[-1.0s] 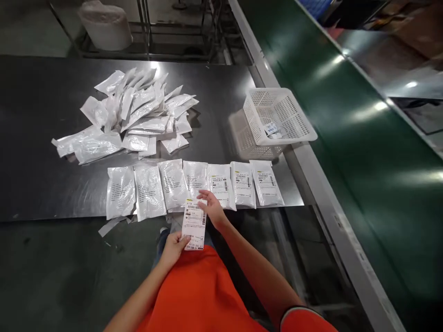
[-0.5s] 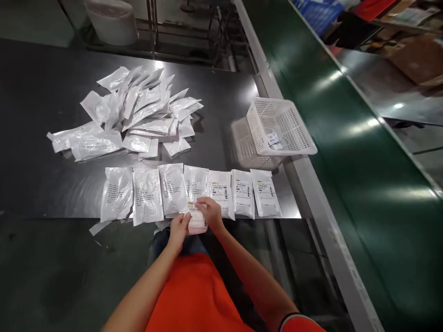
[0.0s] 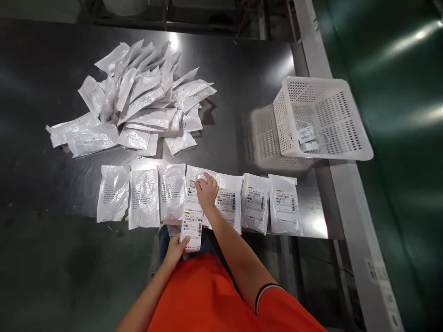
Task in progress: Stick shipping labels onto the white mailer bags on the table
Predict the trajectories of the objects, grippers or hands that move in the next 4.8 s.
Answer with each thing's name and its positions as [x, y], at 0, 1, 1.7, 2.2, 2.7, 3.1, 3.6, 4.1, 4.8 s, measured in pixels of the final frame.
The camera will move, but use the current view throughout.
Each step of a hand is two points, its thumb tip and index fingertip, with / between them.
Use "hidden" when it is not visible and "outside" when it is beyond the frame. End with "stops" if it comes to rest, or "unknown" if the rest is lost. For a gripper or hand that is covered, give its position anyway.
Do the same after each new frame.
strip of shipping labels: [192, 230] [183, 222] [173, 248] [175, 231] [172, 253] [150, 250] [135, 258] [127, 260] [117, 264]
white shipping label: [197, 189] [203, 196] stops
white shipping label: [192, 227] [185, 221] [173, 240] [174, 221] [171, 190] [172, 196] stops
white shipping label: hidden hidden hidden hidden [174, 249] [151, 244] [139, 245] [142, 200] [143, 195]
left hand: [191, 237]/[191, 238] [175, 230]/[179, 225] [173, 264]/[177, 259] [167, 224]/[173, 225] [175, 270]/[176, 266] [152, 266]/[157, 259] [134, 270]/[141, 251] unknown
right hand: [196, 182]/[196, 183] [190, 194]/[194, 180] [175, 218]/[175, 211] [171, 203]/[171, 205] [163, 188]/[167, 175] [162, 206]/[162, 192] [128, 238]/[133, 233] [138, 188]/[140, 190] [136, 204]/[136, 190]

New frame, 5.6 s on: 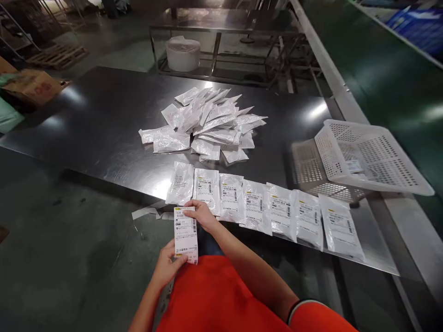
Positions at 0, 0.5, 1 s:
strip of shipping labels: [186, 238] [180, 220] [174, 216]
white shipping label: [185, 228] [180, 213] [182, 181]
left hand: [188, 253]/[191, 251] [174, 210]/[177, 215] [173, 222]/[175, 226]
right hand: [182, 213]/[183, 208] [180, 200]/[179, 202] [184, 171]/[185, 170]

